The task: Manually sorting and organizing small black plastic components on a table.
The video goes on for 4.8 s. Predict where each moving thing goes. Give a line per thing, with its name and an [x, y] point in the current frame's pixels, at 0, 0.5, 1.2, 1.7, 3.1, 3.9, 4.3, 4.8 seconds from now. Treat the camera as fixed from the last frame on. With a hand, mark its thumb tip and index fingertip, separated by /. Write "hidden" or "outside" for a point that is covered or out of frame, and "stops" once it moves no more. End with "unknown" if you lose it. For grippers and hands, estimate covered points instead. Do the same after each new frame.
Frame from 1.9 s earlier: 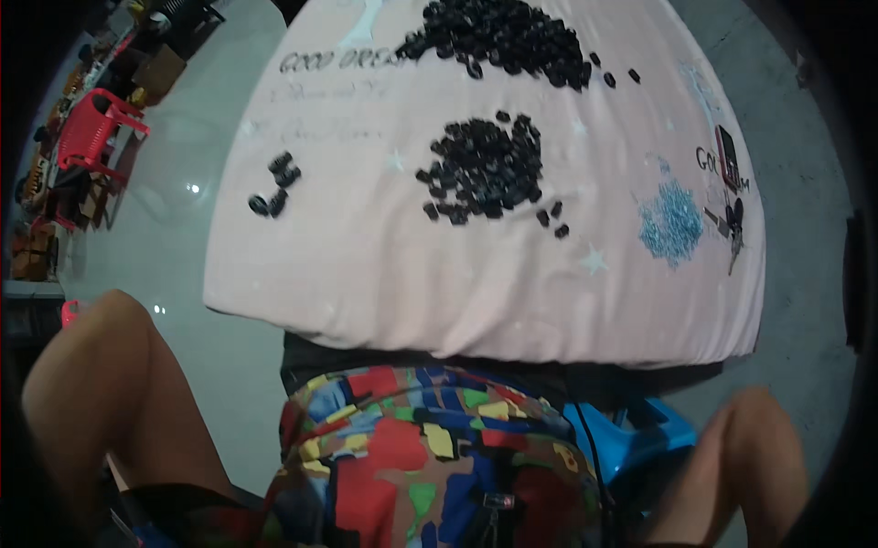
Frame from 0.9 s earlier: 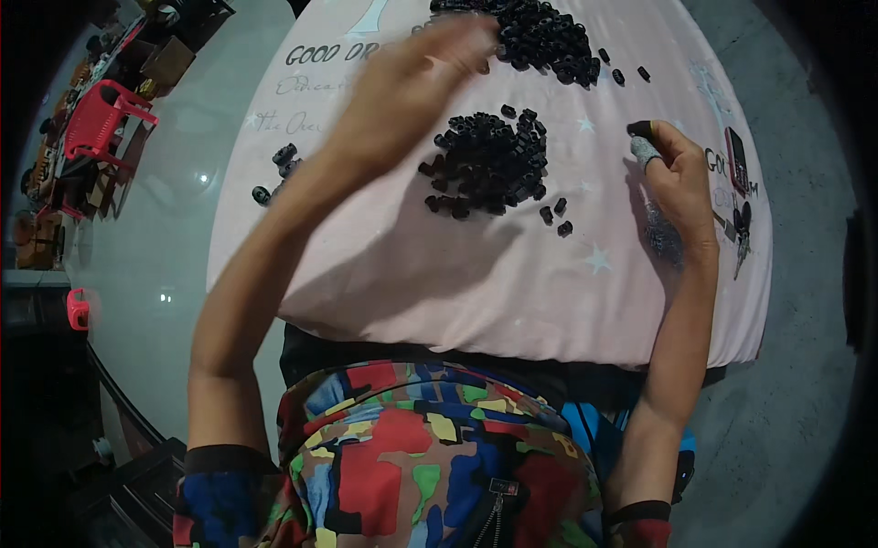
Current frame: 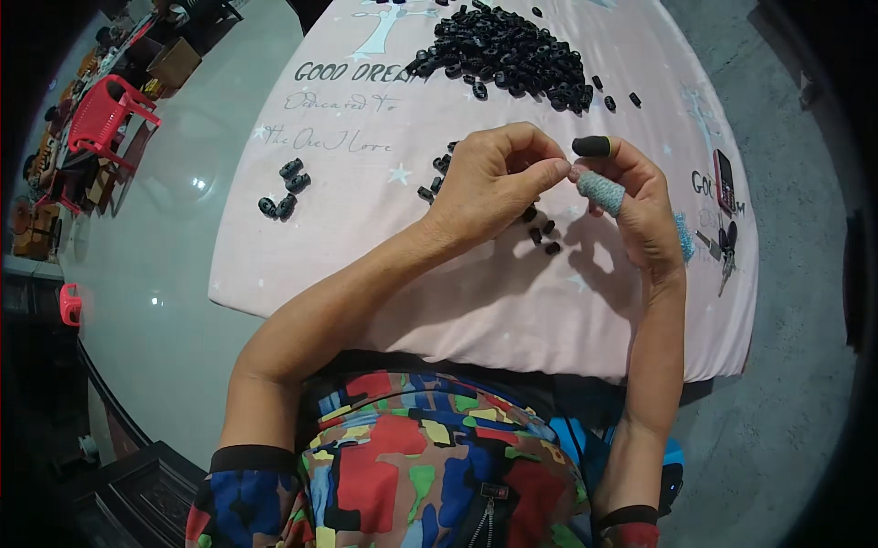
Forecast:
black oval cord-lock shell: [480, 90] [480, 90] [480, 90] [484, 94] [482, 167] [485, 170] [466, 150] [475, 162]
pile of small black plastic plungers: [506, 183] [525, 180] [459, 217] stops
left hand: [565, 169]/[563, 168] [540, 193]/[528, 147] [464, 85]/[470, 70] [468, 111]/[469, 95] [470, 162]/[491, 161] [470, 172]/[488, 163] [453, 145]/[474, 147] [466, 165]/[481, 158]
right hand: [580, 179]/[576, 151] [578, 167]/[572, 155] [557, 168]/[555, 160] [564, 170]/[561, 158] [523, 171]/[504, 144] [523, 174]/[498, 143] [563, 141]/[564, 127] [561, 164]/[554, 147]

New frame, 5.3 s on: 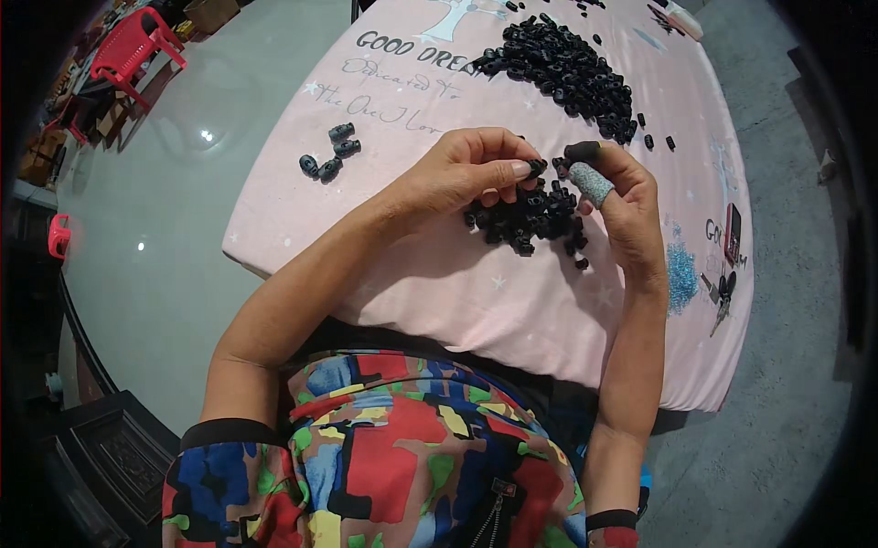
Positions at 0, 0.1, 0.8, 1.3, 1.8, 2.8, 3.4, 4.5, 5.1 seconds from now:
black oval cord-lock shell: [535, 167] [536, 168] [537, 176] [535, 179] [535, 186] [529, 186] hidden hidden [538, 175]
small black plastic plunger: [560, 164] [558, 164] [546, 172] [543, 176] [545, 182] [536, 183] hidden hidden hidden
left hand: [530, 169]/[538, 166] [530, 170]/[538, 167] [531, 175]/[539, 172] [529, 176]/[536, 175] [530, 182]/[537, 184] [529, 186]/[533, 185] [532, 170]/[537, 169] [529, 156]/[534, 161] [534, 175]/[541, 181]
right hand: [575, 168]/[568, 155] [571, 170]/[562, 156] [555, 179]/[549, 164] [557, 183]/[547, 174] [556, 187]/[550, 178] [548, 196]/[540, 185] [562, 195]/[556, 162] [527, 191]/[540, 153] [543, 193]/[548, 159]

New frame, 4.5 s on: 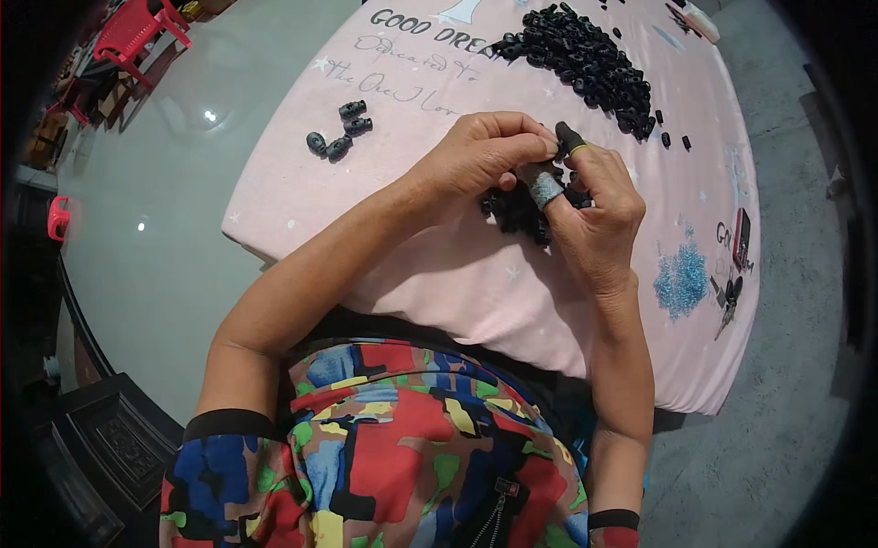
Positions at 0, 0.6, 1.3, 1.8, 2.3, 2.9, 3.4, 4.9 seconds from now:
black oval cord-lock shell: hidden [559, 164] [560, 162] [561, 165] [560, 162] [563, 151] [418, 92] [354, 115]
pile of small black plastic plungers: [521, 211] [521, 211] [521, 211] [521, 211] [521, 211] [521, 211] [521, 211] [561, 204]
left hand: [550, 144]/[555, 149] [556, 163]/[560, 171] [555, 165]/[562, 182] [555, 163]/[561, 183] [555, 162]/[560, 182] [558, 146]/[558, 166] [414, 99]/[410, 95] [571, 167]/[580, 147]
right hand: [546, 179]/[561, 141] [562, 183]/[570, 148] [561, 180]/[571, 150] [562, 178]/[571, 156] [559, 178]/[566, 157] [565, 178]/[574, 160] [588, 175]/[593, 158] [639, 168]/[640, 169]

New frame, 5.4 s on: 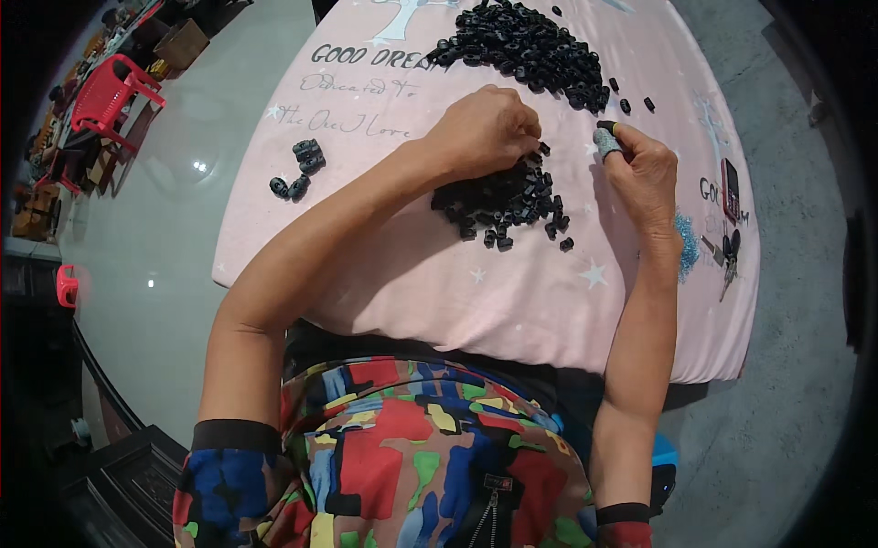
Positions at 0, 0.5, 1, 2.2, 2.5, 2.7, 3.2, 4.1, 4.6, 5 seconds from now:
black oval cord-lock shell: hidden hidden hidden hidden hidden hidden [515, 78] [510, 158] stops
small black plastic plunger: hidden hidden [508, 151] [471, 96] [484, 103] stops
left hand: [535, 143]/[537, 135] [523, 152]/[521, 141] [503, 148]/[508, 138] [474, 96]/[477, 87] [496, 76]/[496, 62] [511, 78]/[514, 63] [510, 83]/[511, 70] [509, 175]/[515, 151] stops
right hand: [610, 142]/[609, 136] [679, 173]/[680, 172] [663, 186]/[665, 174] [593, 163]/[581, 149] [587, 166]/[578, 156] [586, 165]/[579, 154] [581, 155]/[575, 144] [542, 160]/[533, 142] [543, 171]/[530, 143] [546, 170]/[529, 143]

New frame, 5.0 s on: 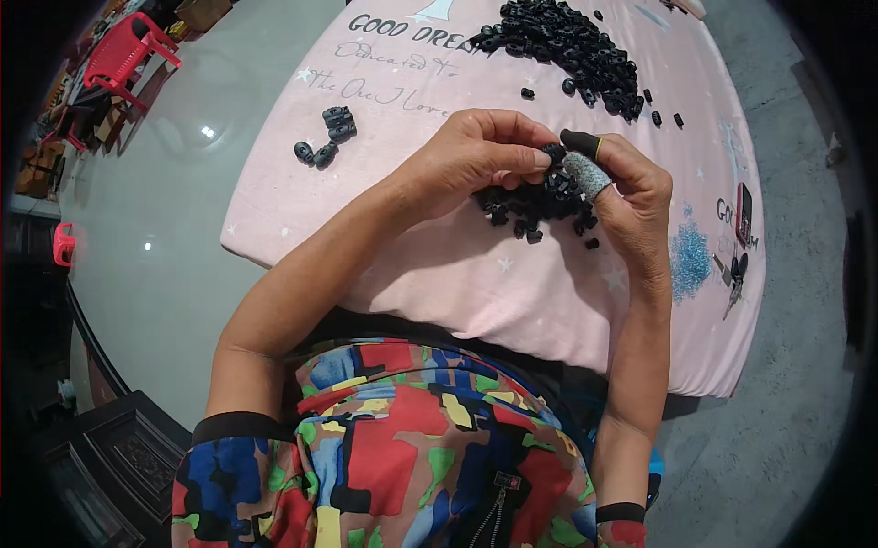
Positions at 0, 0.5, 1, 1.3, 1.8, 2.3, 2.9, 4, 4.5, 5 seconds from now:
black oval cord-lock shell: [553, 153] [545, 147] [535, 137] [536, 132] [541, 148] [541, 152] [541, 153] [533, 157] stops
small black plastic plunger: [527, 93] [527, 93] [544, 101] [556, 107] [558, 125] [559, 143] [551, 149] [539, 153] stops
left hand: [546, 162]/[553, 145] [540, 153]/[552, 142] [530, 142]/[544, 132] [532, 141]/[544, 129] [535, 156]/[542, 146] [537, 160]/[546, 148] [538, 158]/[545, 148] [529, 163]/[534, 152] stops
right hand: [582, 168]/[569, 139] [584, 144]/[571, 116] [543, 96]/[527, 87] [571, 110]/[557, 87] [564, 150]/[556, 121] [576, 150]/[561, 129] [568, 153]/[555, 137] [555, 161]/[546, 154] stops

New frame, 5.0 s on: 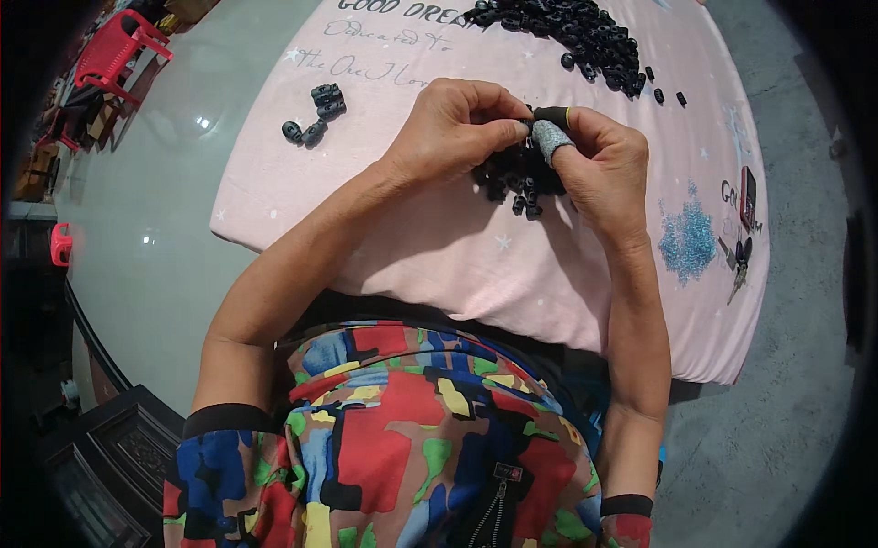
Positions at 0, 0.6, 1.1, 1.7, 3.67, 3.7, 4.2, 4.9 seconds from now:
black oval cord-lock shell: [527, 127] [533, 116] [539, 105] [543, 114] [370, 63] [351, 65] [322, 91] [322, 91]
pile of small black plastic plungers: [520, 173] [520, 173] [520, 173] [520, 173] [520, 173] [520, 173] [520, 173] [534, 143]
left hand: [522, 131]/[529, 122] [531, 121]/[535, 119] [527, 110]/[536, 108] [530, 102]/[541, 115] [377, 69]/[378, 67] [348, 70]/[350, 68] [456, 148]/[459, 96] [559, 169]/[584, 125]
right hand: [550, 133]/[540, 123] [560, 139]/[548, 111] [544, 140]/[548, 103] [547, 134]/[562, 107] [554, 152]/[559, 141] [555, 153]/[561, 144] [580, 133]/[588, 131] [624, 117]/[634, 130]

